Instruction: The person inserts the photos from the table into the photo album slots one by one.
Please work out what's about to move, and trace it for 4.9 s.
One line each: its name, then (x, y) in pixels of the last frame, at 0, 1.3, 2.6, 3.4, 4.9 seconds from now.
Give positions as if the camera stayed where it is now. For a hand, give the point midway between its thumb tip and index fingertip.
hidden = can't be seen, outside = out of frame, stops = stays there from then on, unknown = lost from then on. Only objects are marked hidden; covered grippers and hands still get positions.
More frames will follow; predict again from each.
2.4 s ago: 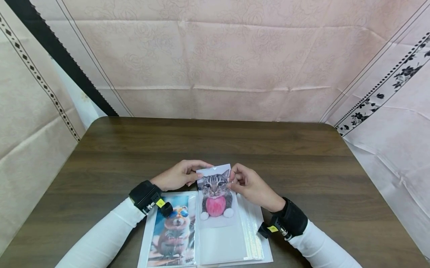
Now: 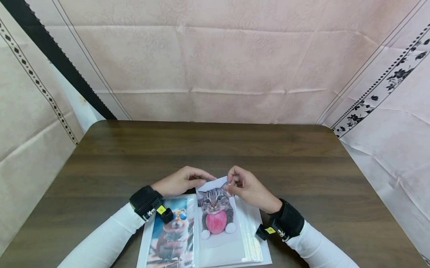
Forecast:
photo of a cat with a pink heart: (216, 212) (218, 218) (218, 225) (226, 228) (226, 228)
left hand: (209, 181) (211, 186) (213, 191) (192, 187) (175, 192)
right hand: (226, 185) (226, 185) (226, 185) (227, 187) (226, 201)

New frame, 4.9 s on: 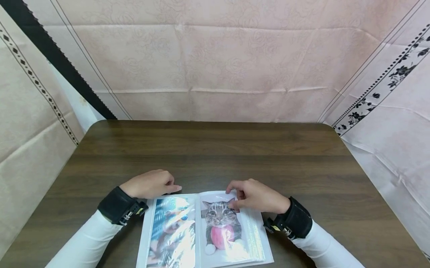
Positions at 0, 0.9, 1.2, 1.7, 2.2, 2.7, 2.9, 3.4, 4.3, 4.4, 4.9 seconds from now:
white photo album: (204, 231) (206, 230) (209, 230) (217, 227) (228, 227) (230, 228) stops
left hand: (175, 192) (177, 189) (176, 189) (182, 185) (194, 186) (206, 184) (211, 184) (221, 185) (222, 195) (221, 195) (217, 196)
right hand: (226, 201) (227, 198) (227, 198) (228, 198) (229, 197) (229, 198) (229, 196) (230, 185) (233, 187) stops

